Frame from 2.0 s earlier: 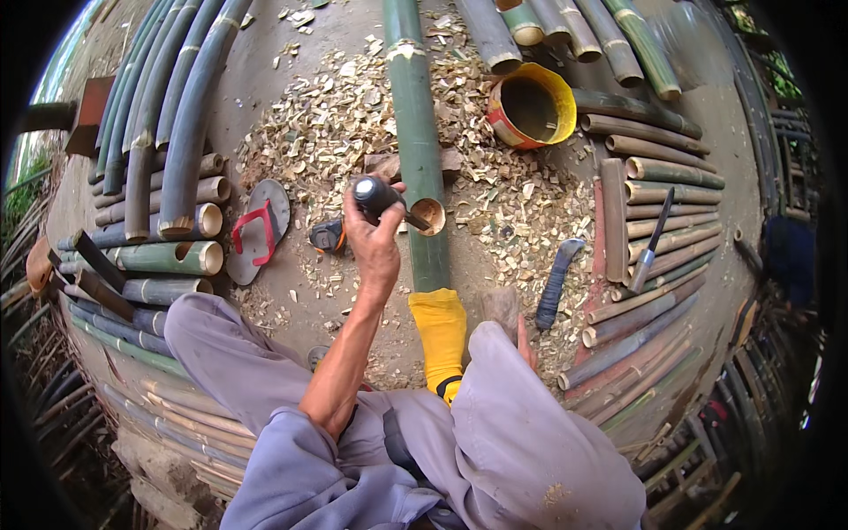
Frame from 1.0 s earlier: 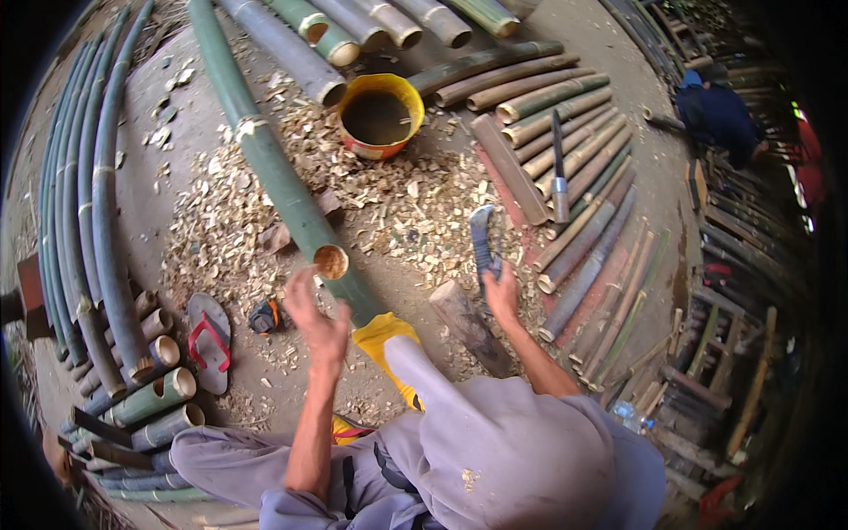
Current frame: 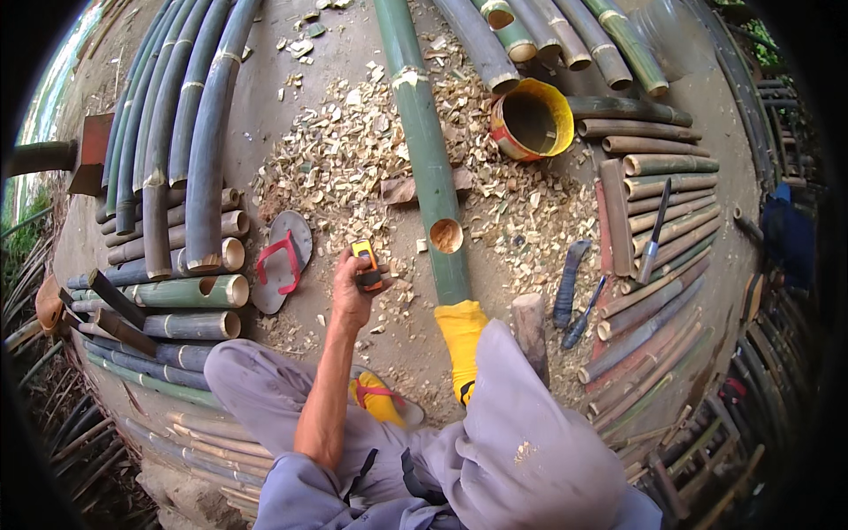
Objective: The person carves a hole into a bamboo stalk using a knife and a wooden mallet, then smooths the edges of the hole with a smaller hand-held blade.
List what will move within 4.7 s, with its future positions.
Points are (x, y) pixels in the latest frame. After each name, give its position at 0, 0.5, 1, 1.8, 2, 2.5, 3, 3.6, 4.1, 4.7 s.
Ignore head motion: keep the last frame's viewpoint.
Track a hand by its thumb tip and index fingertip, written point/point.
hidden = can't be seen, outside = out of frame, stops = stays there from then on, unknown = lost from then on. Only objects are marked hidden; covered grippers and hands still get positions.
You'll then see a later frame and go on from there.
tape measure: (366, 265) (385, 295) (376, 288) (346, 243) (338, 245) (321, 250) stops
long green bamboo stalk with hole: (427, 152) (427, 152) (429, 148) (429, 155) (426, 149) (425, 149) (428, 159) (433, 196) (442, 210) (443, 212)
left hand: (363, 259)/(365, 250) (390, 291)/(389, 279) (380, 285)/(382, 274) (359, 256)/(340, 228) (359, 241)/(343, 206) (401, 201)/(404, 175) stops
right hand: (499, 384)/(504, 366) (472, 387)/(479, 362) (467, 400)/(478, 365) (450, 352)/(487, 324) (450, 348)/(487, 323) (447, 351)/(483, 328) (444, 340)/(491, 312) (459, 397)/(490, 378) (479, 370)/(513, 346) (461, 353)/(495, 331)

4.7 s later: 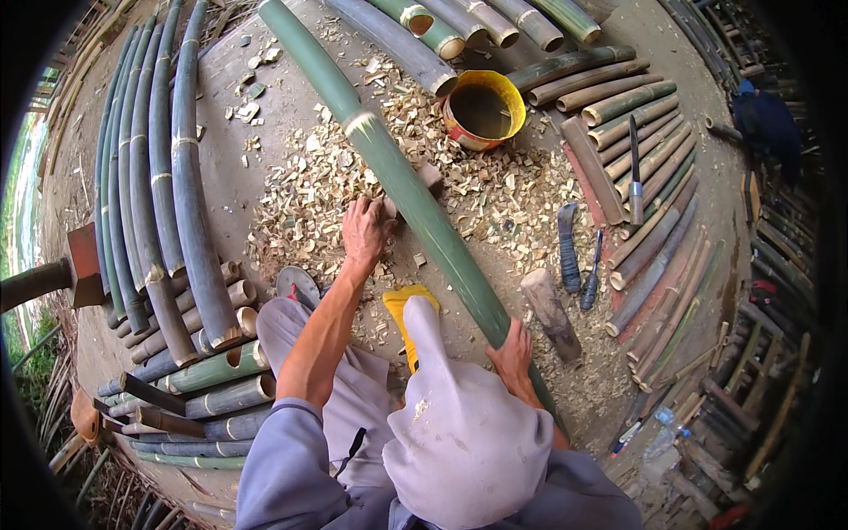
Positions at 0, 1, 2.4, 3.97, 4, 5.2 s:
long green bamboo stalk with hole: (431, 223) (437, 234) (465, 283) (411, 237) stops
left hand: (392, 223)/(381, 199) (394, 222)/(381, 197) (385, 227)/(373, 208) (379, 250)/(372, 239) (381, 250)/(374, 238) (363, 262)/(351, 245)
right hand: (489, 346)/(513, 316) (527, 404)/(548, 379) (516, 399)/(538, 381) (497, 327)/(506, 313) (498, 325)/(507, 311) (621, 210)/(638, 203)

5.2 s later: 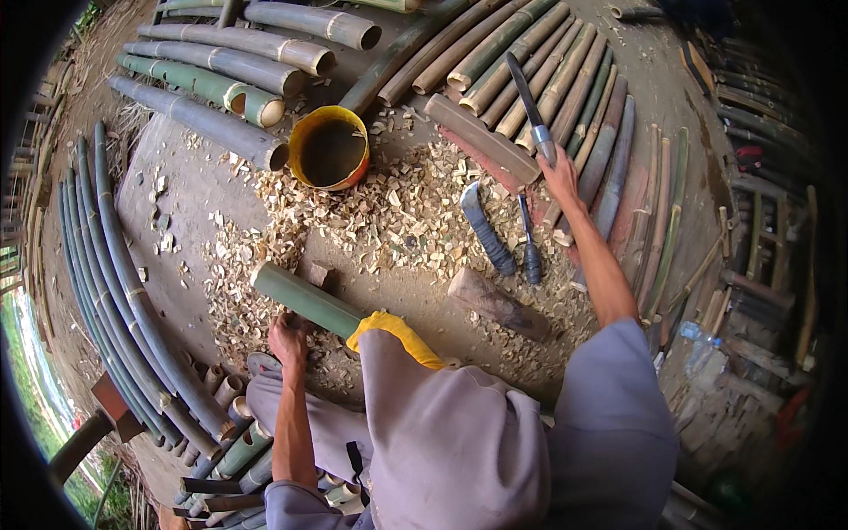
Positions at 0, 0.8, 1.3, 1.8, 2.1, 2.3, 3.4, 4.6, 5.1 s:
blue-gray bamboo piece: (616, 172) (613, 179) (615, 180) (616, 179) (616, 181) (618, 184) (637, 210) stops
dark brown bamboo piece: (603, 146) (603, 146) (603, 146) (603, 146) (603, 146) (603, 146) (612, 158) (612, 198) (612, 198)
light brown bamboo piece: (578, 95) (578, 95) (578, 95) (578, 95) (578, 95) (578, 95) (578, 95) (594, 123) (435, 88)
right hand: (542, 159)/(560, 142) (584, 250)/(611, 245) (571, 249)/(608, 246) (576, 250)/(608, 246) (574, 250)/(607, 246) (582, 251)/(610, 248) (588, 225)/(607, 214) (584, 169)/(572, 174) (527, 270)/(535, 228)

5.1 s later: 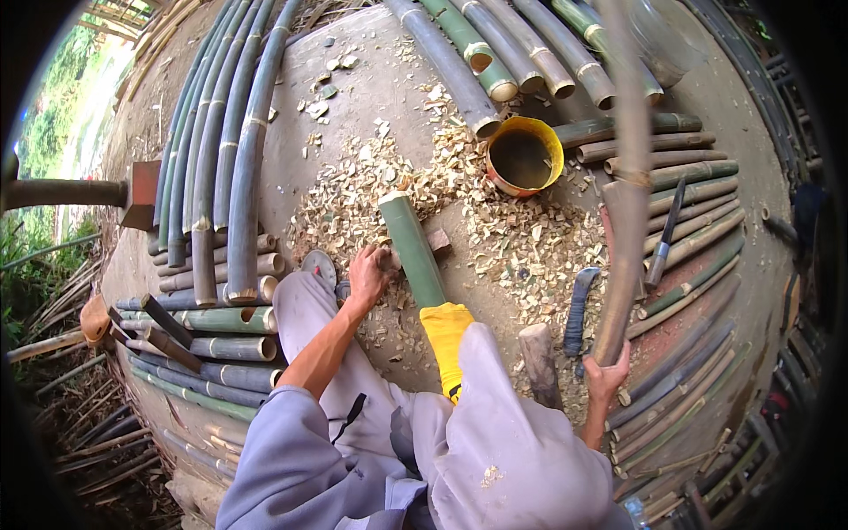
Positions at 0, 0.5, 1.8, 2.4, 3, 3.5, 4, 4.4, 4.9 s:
dark brown bamboo piece: (678, 350) (678, 350) (700, 328) (692, 339) (628, 177) (517, 129) (300, 121) (275, 157) (289, 169)
light brown bamboo piece: (633, 179) (501, 162) (671, 280) stops
left hand: (393, 272)/(387, 254) (392, 272)/(385, 252) (388, 271)/(382, 253) (384, 270)/(379, 249) (399, 236)/(392, 208) (431, 155)/(427, 113) (349, 125)/(322, 85) (346, 160)/(328, 134) (351, 163)/(334, 143)
right hand: (591, 358)/(617, 332) (519, 356)/(546, 324) (643, 350)/(658, 356) (630, 363)/(629, 371) (622, 361)/(651, 340) unknown

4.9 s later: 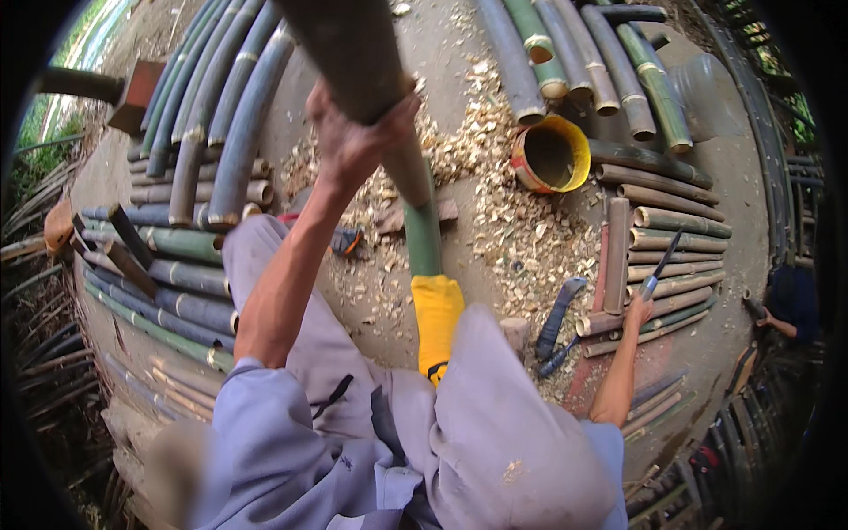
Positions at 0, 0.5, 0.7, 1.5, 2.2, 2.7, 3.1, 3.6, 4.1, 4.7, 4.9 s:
machete with wooden handle: (657, 272) (674, 296) (652, 312) (544, 279) (531, 311) (465, 207) (444, 181) (444, 181) (499, 190) (495, 224) (508, 231)
dark brown bamboo piece: (367, 86) (423, 177) (411, 168) (308, 99) (442, 203) (527, 104) (355, 225) (332, 260) (324, 260) (321, 236) (326, 216)
left hand: (411, 108)/(395, 81) (428, 91)/(388, 43) (412, 101)/(374, 53) (384, 125)/(376, 108) (337, 109)/(347, 87) (387, 185)/(350, 131) (388, 271)/(332, 206) (369, 243)/(319, 171) (359, 230)/(317, 159) (357, 231)/(310, 163) (359, 216)/(315, 158)
right hand: (635, 292)/(639, 298) (632, 295)/(642, 293) (608, 317)/(623, 312) (509, 295)/(526, 292) (498, 336)/(518, 331) (441, 239)/(458, 223) (421, 221)/(437, 199) (421, 219)/(439, 197) (536, 215)/(534, 193) (537, 228)/(532, 214) (546, 247)/(542, 229)

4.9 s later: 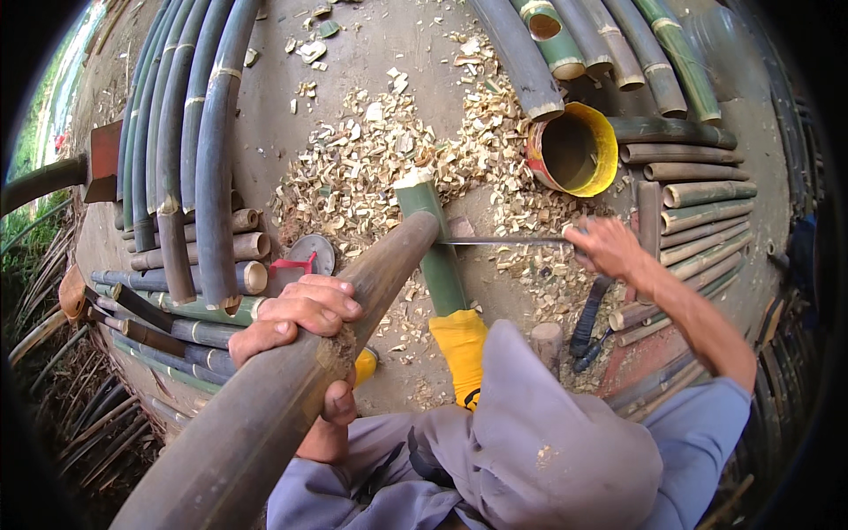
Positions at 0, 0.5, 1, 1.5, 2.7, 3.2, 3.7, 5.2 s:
machete with wooden handle: (537, 241) (516, 226) (514, 234) stops
dark brown bamboo piece: (325, 344) (331, 332) (653, 204) (674, 347) (661, 389) stops
left hand: (359, 397)/(284, 328) (290, 353)/(243, 278) (579, 289)/(571, 189) (354, 240)/(346, 214) (412, 262)/(420, 246) (422, 291)/(425, 276) (420, 295)/(414, 277) (399, 274)/(392, 262)
right hand: (579, 254)/(574, 236) (508, 280)/(519, 254) (512, 312)/(539, 287) (600, 361)/(603, 369) (511, 309)/(516, 299) (509, 326)/(513, 319) (503, 393)/(505, 388) (585, 418)/(611, 409)

